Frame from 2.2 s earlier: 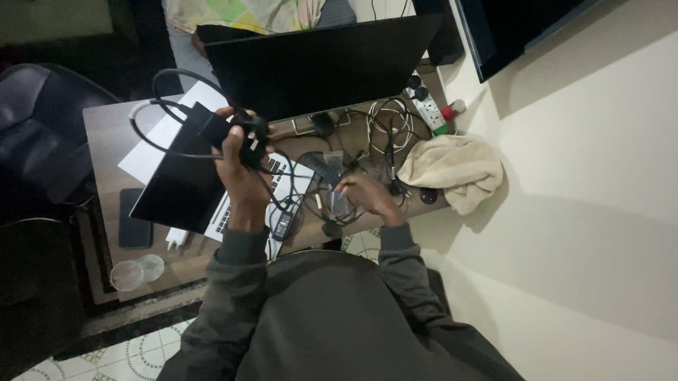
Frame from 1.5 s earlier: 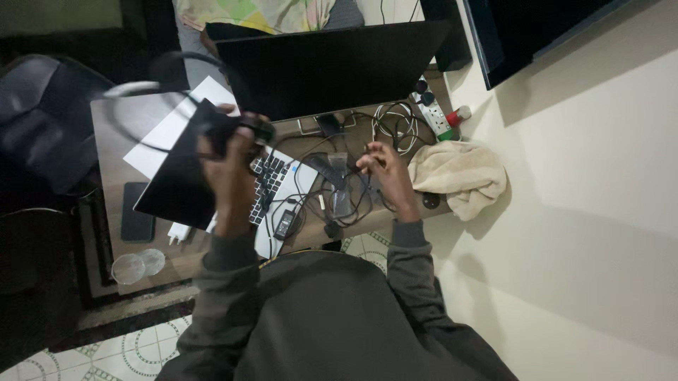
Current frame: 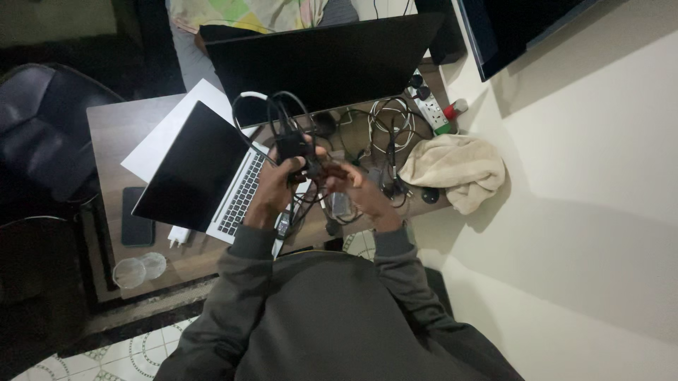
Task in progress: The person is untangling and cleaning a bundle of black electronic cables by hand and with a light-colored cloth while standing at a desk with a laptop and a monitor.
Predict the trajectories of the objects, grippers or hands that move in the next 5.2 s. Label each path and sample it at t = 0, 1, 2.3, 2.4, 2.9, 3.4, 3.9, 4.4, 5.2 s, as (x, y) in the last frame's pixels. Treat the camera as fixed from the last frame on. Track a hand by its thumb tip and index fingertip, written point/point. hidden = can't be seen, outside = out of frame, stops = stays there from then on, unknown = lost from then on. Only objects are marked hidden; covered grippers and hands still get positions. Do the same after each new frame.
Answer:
black power adapter with looped cable: (291, 148) (298, 150) (298, 152) (299, 152) (290, 149) (273, 150) (263, 149) (259, 150) (266, 150)
left hand: (302, 165)/(307, 144) (315, 161)/(312, 146) (314, 167)/(312, 147) (314, 168)/(313, 153) (312, 162)/(301, 135) (293, 154)/(278, 133) (282, 155)/(280, 144) (279, 156)/(272, 145) (285, 155)/(277, 143)
right hand: (332, 179)/(323, 168) (341, 161)/(334, 150) (331, 159)/(322, 140) (330, 161)/(323, 140) (329, 162)/(328, 141) (323, 180)/(313, 171) (346, 157)/(344, 155) (373, 130)/(369, 127) (394, 144)/(386, 141)

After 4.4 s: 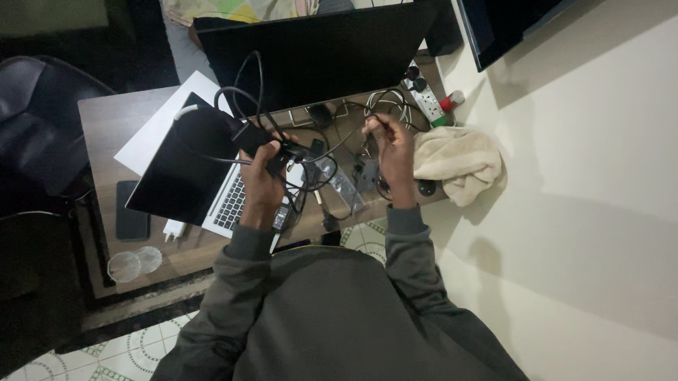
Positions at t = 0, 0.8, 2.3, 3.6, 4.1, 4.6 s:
black power adapter with looped cable: (255, 142) (262, 141) (235, 137) (306, 154) (304, 158) (294, 150)
left hand: (275, 147)/(268, 137) (281, 146)/(274, 135) (252, 132)/(240, 121) (312, 173)/(304, 131) (308, 166)/(310, 152) (306, 154)/(305, 141)
right hand: (370, 122)/(367, 119) (392, 134)/(383, 132) (360, 149)/(358, 146) (336, 165)/(329, 148) (330, 170)/(324, 156) (326, 172)/(321, 145)

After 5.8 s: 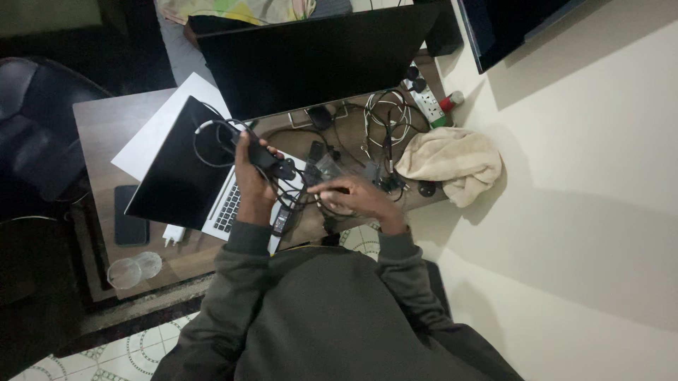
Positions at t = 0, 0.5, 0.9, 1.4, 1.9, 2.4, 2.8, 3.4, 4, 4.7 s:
black power adapter with looped cable: (254, 151) (222, 139) (218, 134) (181, 140) (138, 147) (261, 150) (241, 152) (236, 165) (290, 152) (308, 165)
left hand: (248, 136)/(257, 141) (211, 132)/(223, 128) (198, 136)/(222, 114) (145, 144)/(163, 119) (99, 161)/(128, 130) (274, 160)/(278, 141) (256, 164)/(257, 131) (241, 174)/(266, 145) (307, 159)/(304, 148) (322, 177)/(320, 157)
right hand: (324, 195)/(314, 188) (351, 191)/(347, 180) (359, 177)/(350, 183) (363, 182)/(365, 176) (366, 191)/(363, 185) (346, 159)/(344, 155) (343, 180)/(348, 172) (330, 167)/(330, 171) (339, 148)/(334, 139) (329, 173)/(338, 152)

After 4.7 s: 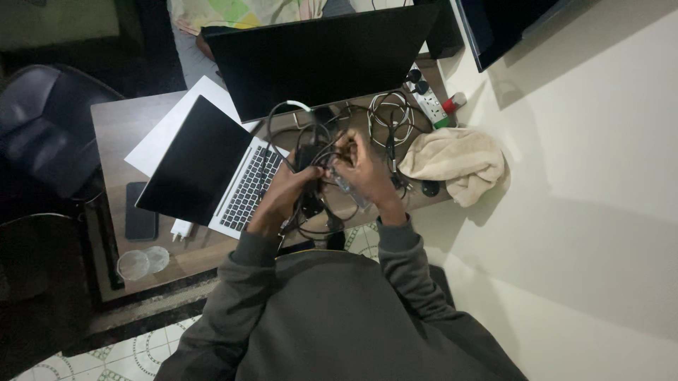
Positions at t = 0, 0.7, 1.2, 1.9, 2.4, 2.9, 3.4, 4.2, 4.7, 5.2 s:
black power adapter with looped cable: (308, 159) (298, 165) (312, 162) (302, 160) (266, 145) (293, 147) (297, 148) (306, 152) (309, 159) (312, 158)
left hand: (321, 170)/(319, 152) (307, 167)/(314, 154) (331, 174)/(327, 160) (316, 165)/(314, 153) (282, 143)/(273, 136) (310, 155)/(302, 148) (312, 156)/(303, 144) (315, 160)/(305, 143) (320, 172)/(313, 152) (325, 170)/(313, 148)
right hand: (329, 167)/(338, 146) (354, 152)/(349, 149) (341, 144)/(338, 139) (328, 161)/(325, 158) (325, 177)/(323, 185) (329, 164)/(325, 152) (321, 149)/(325, 125) (322, 157)/(327, 153) (336, 137)/(337, 139) (337, 136)/(333, 119)

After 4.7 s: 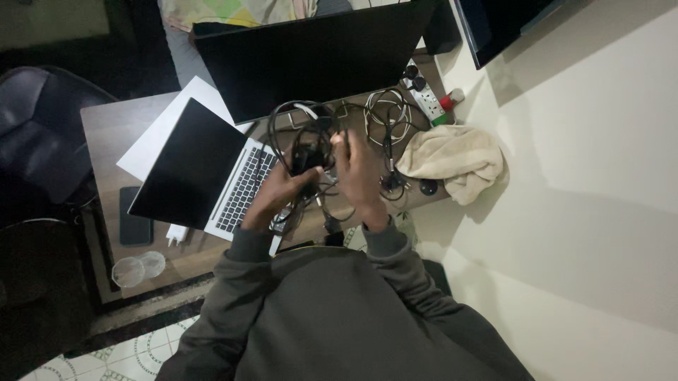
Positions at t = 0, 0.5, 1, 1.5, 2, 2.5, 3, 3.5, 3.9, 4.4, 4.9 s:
black power adapter with looped cable: (307, 159) (311, 158) (317, 162) (285, 151) (297, 141) (333, 132) (407, 138) (411, 138) (403, 135) (395, 137) (395, 137)
left hand: (318, 172)/(312, 151) (324, 170)/(312, 146) (334, 179)/(328, 153) (303, 153)/(298, 144) (316, 152)/(320, 153) (334, 149)/(348, 158) (404, 153)/(402, 158) (399, 165)/(396, 158) (360, 154)/(366, 152) (356, 153)/(366, 150) (285, 167)/(288, 163)
right hand: (334, 137)/(336, 139) (336, 136)/(332, 118) (348, 136)/(344, 101) (296, 193)/(311, 157) (317, 180)/(313, 155) (334, 174)/(338, 158) (400, 163)/(411, 146) (403, 151)/(421, 138) (396, 149)/(408, 143) (365, 149)/(372, 138) (308, 181)/(306, 172)

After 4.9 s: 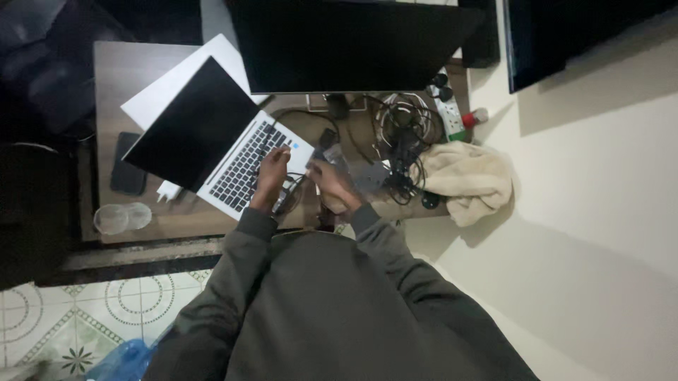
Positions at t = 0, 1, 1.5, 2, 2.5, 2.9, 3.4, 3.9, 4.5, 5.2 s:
small black labelled charger with thin cable: (282, 201) (283, 192) (288, 169) (280, 158) (279, 159) (282, 161) (289, 157) (286, 173) (279, 180) hidden
black power cord with plug and white tape: hidden hidden hidden (318, 181) (318, 184) (326, 158) (313, 136) (333, 112) (319, 121) (305, 106)
left hand: (288, 151)/(291, 147) (293, 177)/(294, 184) (287, 154)/(293, 163) (282, 139)/(286, 140) (287, 143)/(287, 139) (288, 145)/(292, 146) (296, 142)/(298, 136) (294, 172)/(292, 162) (278, 172)/(274, 158) (294, 124)/(313, 126)
right hand: (308, 171)/(307, 161) (289, 184)/(285, 176) (306, 162)/(298, 151) (305, 178)/(311, 175) (313, 176)/(313, 178) (322, 160)/(329, 156) (313, 142)/(315, 128) (338, 121)/(333, 107) (324, 127)/(318, 117) (312, 111)/(309, 93)

